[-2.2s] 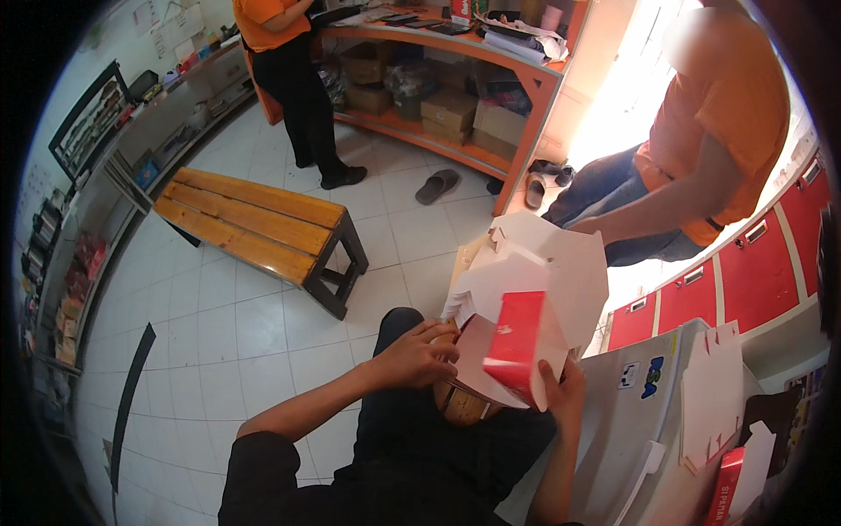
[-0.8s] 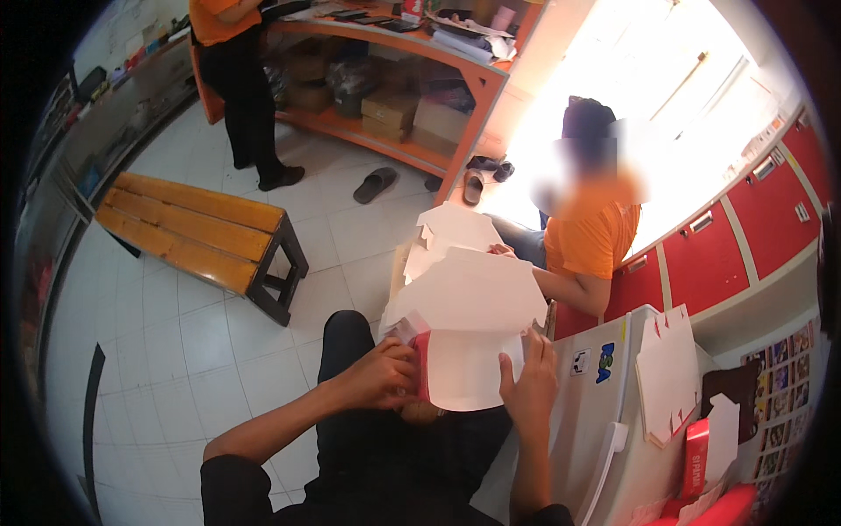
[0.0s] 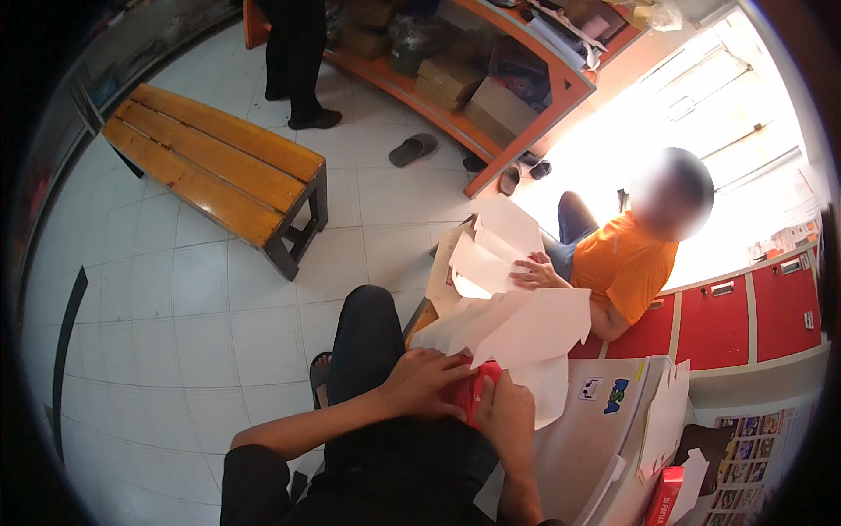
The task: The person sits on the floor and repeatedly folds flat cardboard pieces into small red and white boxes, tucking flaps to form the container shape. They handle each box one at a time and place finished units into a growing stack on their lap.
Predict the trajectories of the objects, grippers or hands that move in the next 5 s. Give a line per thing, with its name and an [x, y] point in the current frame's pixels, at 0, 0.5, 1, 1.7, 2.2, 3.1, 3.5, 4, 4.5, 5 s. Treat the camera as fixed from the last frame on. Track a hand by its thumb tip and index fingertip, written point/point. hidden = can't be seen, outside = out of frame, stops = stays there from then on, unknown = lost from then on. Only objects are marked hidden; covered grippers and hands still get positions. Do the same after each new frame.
red and white cardboard box: [515, 363] [513, 356] [506, 353] [505, 360] [508, 357] [497, 355] [501, 365] [487, 359] [494, 357] [493, 340]
red and white cardboard box: [495, 252] [495, 252] [495, 252] [495, 252] [495, 252] [495, 252] [495, 252] [495, 252] [506, 246] [519, 242]
stack of nested folded boxes: [486, 358] [483, 349] [495, 360] [498, 368] [502, 363] [492, 361] [497, 371] [484, 365] [490, 363] [488, 346]
left hand: [461, 416]/[471, 370] [471, 418]/[479, 368] [466, 417]/[468, 376] [453, 436]/[467, 425] [460, 420]/[463, 372] [448, 424]/[458, 376] [433, 411]/[448, 375] [413, 404]/[427, 368] [427, 410]/[438, 370] [428, 396]/[437, 358]
right hand: [482, 379]/[493, 387] [485, 383]/[494, 392] [548, 368]/[550, 363] [544, 362]/[535, 366] [532, 353]/[526, 361] [529, 356]/[520, 360] [546, 326]/[536, 326] [475, 304]/[471, 286] [489, 306]/[486, 287] [535, 258]/[534, 251]

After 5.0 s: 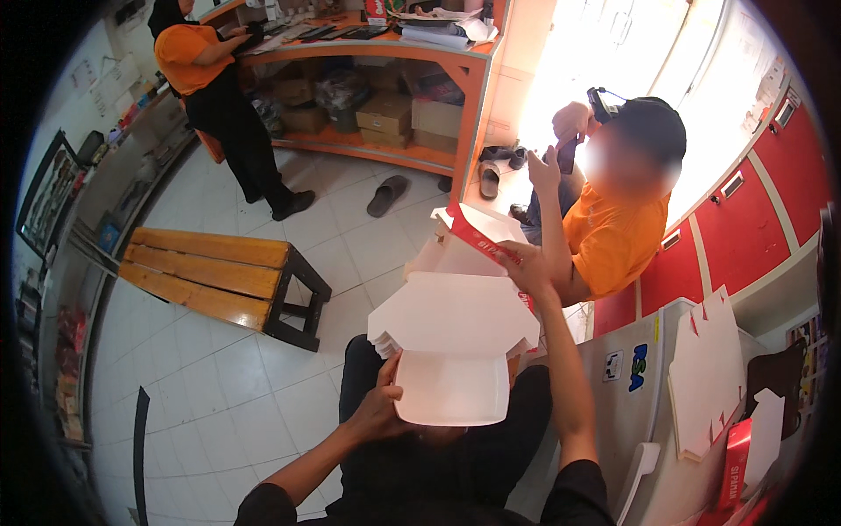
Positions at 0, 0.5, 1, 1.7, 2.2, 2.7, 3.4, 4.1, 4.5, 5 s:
red and white cardboard box: [473, 247] [357, 302] [252, 346] [237, 407] [275, 374] [247, 402] [231, 422] [242, 394] [314, 427] [305, 471]
left hand: [425, 422]/[410, 386] [243, 370]/[314, 328] [244, 372]/[231, 350] [218, 390]/[234, 372] [242, 395]/[251, 375] [238, 412]/[250, 383] [231, 428]/[240, 395] [254, 423]/[266, 396] [278, 448]/[290, 445] [267, 438]/[255, 412]
right hand: [499, 255]/[498, 248] [471, 359]/[445, 352] [352, 376]/[337, 336] [287, 438]/[265, 410] [322, 437]/[293, 431] [299, 435]/[283, 408] [287, 447]/[267, 419] [284, 421]/[279, 406] [293, 409]/[288, 389] [296, 459]/[290, 441]

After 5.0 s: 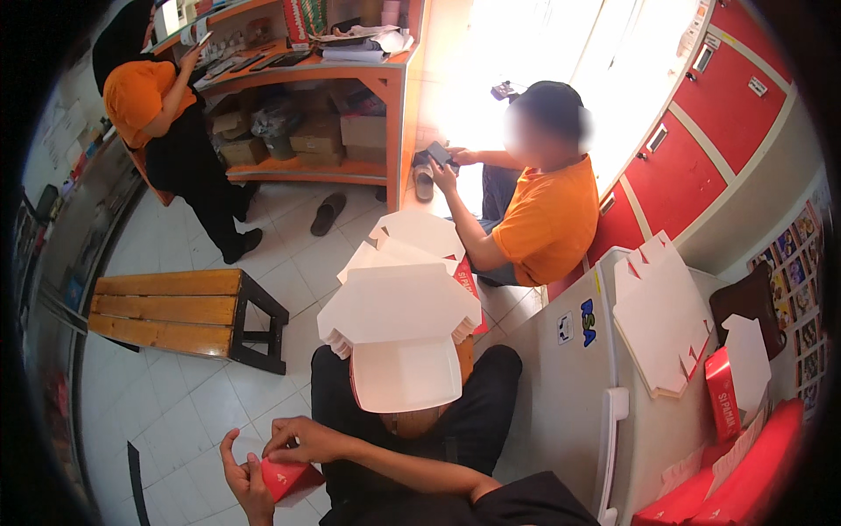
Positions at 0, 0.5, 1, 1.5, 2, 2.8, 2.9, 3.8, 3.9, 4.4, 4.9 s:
red and white cardboard box: [286, 479] [237, 426] [258, 438] [284, 434] [310, 454] [214, 367] [207, 371] [321, 415] [326, 439] [334, 370] [308, 373]
left hand: [246, 453]/[231, 429] [197, 475]/[211, 446] [254, 469]/[250, 463] [277, 458]/[283, 453] [269, 442]/[284, 450] [223, 410]/[222, 384] [229, 420]/[227, 386] [199, 497]/[227, 431] [270, 495]/[286, 425] [326, 453]/[290, 383] [372, 438]/[359, 386]
right hand: [277, 468]/[268, 453] [273, 389]/[268, 388] [250, 414]/[244, 385] [261, 441]/[261, 426] [284, 428]/[275, 420] [277, 417]/[266, 404] [275, 414]/[261, 392] [340, 434]/[310, 380] [341, 453]/[304, 395] [400, 373]/[404, 334] [426, 364]/[419, 334]

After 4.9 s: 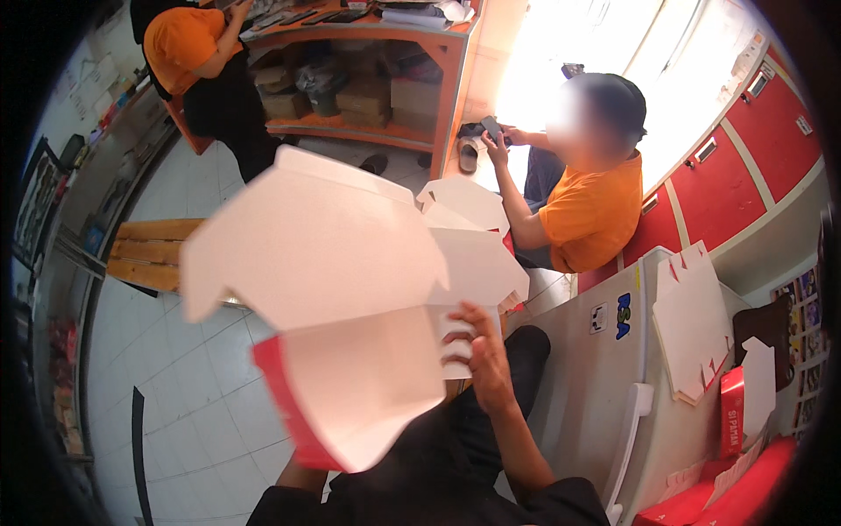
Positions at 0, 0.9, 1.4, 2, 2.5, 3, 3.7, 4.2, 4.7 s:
red and white cardboard box: [348, 329] [453, 302] [449, 300] [450, 306] [448, 308] [442, 304] [448, 299] [450, 296] [467, 318]
red and white cardboard box: [463, 206] [463, 206] [463, 206] [463, 206] [463, 206] [463, 206] [463, 206] [463, 206] [448, 224]
stack of nested folded boxes: [476, 300] [449, 311] [448, 308] [449, 314] [448, 316] [441, 313] [446, 307] [447, 304] [463, 326]
left hand: [405, 403]/[400, 347] [401, 381]/[395, 367] [397, 377]/[397, 368] [401, 378]/[396, 348] [421, 391]/[404, 333] [423, 381]/[396, 326] [412, 361]/[398, 317] [404, 361]/[392, 317] [393, 366]/[395, 322]
right hand: [474, 333]/[469, 302] [511, 322]/[515, 305] [441, 364]/[459, 324] [404, 370]/[422, 366] [411, 353]/[419, 341] [503, 283]/[505, 284] [506, 309]/[503, 310] [522, 296]/[513, 298] [463, 271]/[465, 241]

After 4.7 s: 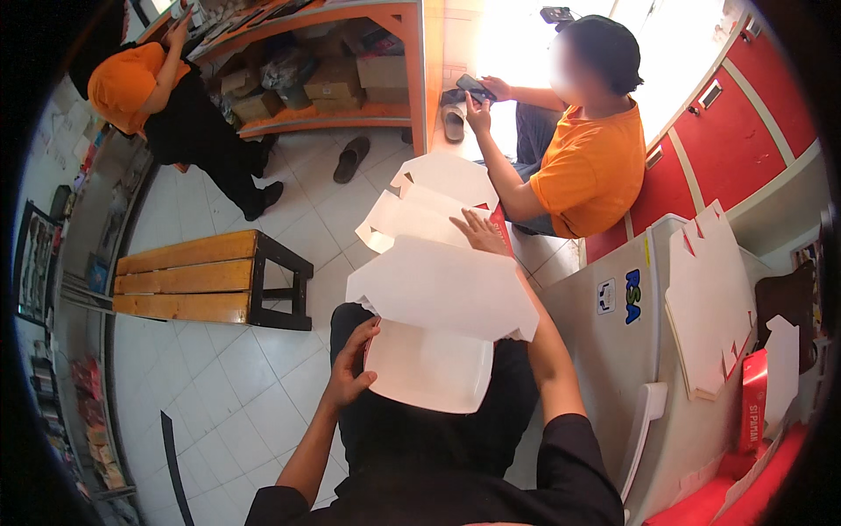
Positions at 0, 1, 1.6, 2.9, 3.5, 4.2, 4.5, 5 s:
red and white cardboard box: [427, 208] [432, 214] [345, 275] [231, 381] [227, 389] [235, 377] [215, 375] [213, 373]
left hand: [378, 376]/[376, 327] [376, 379]/[381, 332] [216, 295]/[284, 272] [219, 387]/[224, 367] [225, 406]/[236, 367] [228, 388]/[242, 355] [236, 399]/[249, 362] [235, 397]/[244, 362]
right hand: [453, 254]/[452, 221] [443, 275]/[446, 272] [444, 297]/[429, 292] [274, 414]/[247, 404] [275, 414]/[254, 382] [288, 406]/[267, 375] stops

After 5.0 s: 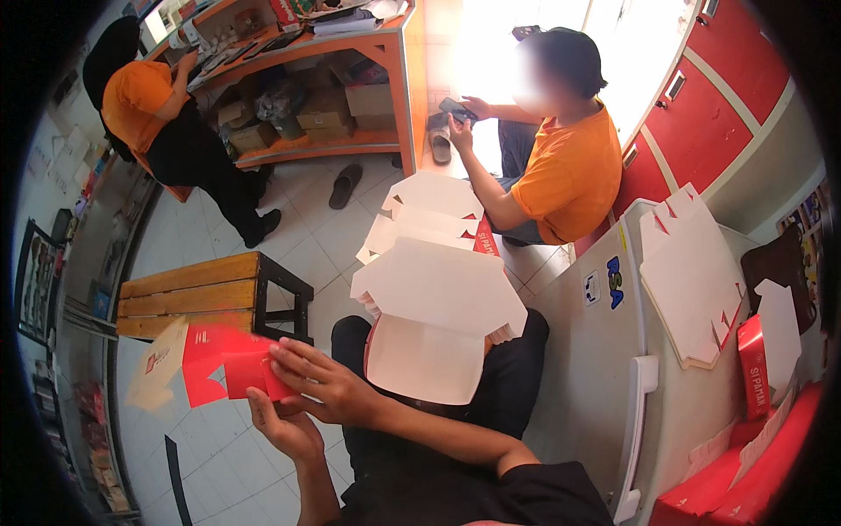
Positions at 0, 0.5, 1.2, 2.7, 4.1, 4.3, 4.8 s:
red and white cardboard box: [223, 364] [229, 365] [303, 419] [290, 425] [284, 369] [267, 374] [298, 381]
left hand: [242, 395]/[251, 365] [248, 396]/[256, 362] [265, 423]/[267, 410] [286, 431]/[264, 394] [271, 462]/[249, 429] [262, 442]/[255, 429] [289, 450]/[287, 431]
right hand: [289, 403]/[271, 370] [293, 398]/[276, 373] [285, 399]/[279, 377] [302, 430]/[293, 416] [330, 366]/[334, 315] [315, 349]/[323, 304] [270, 443]/[254, 421]

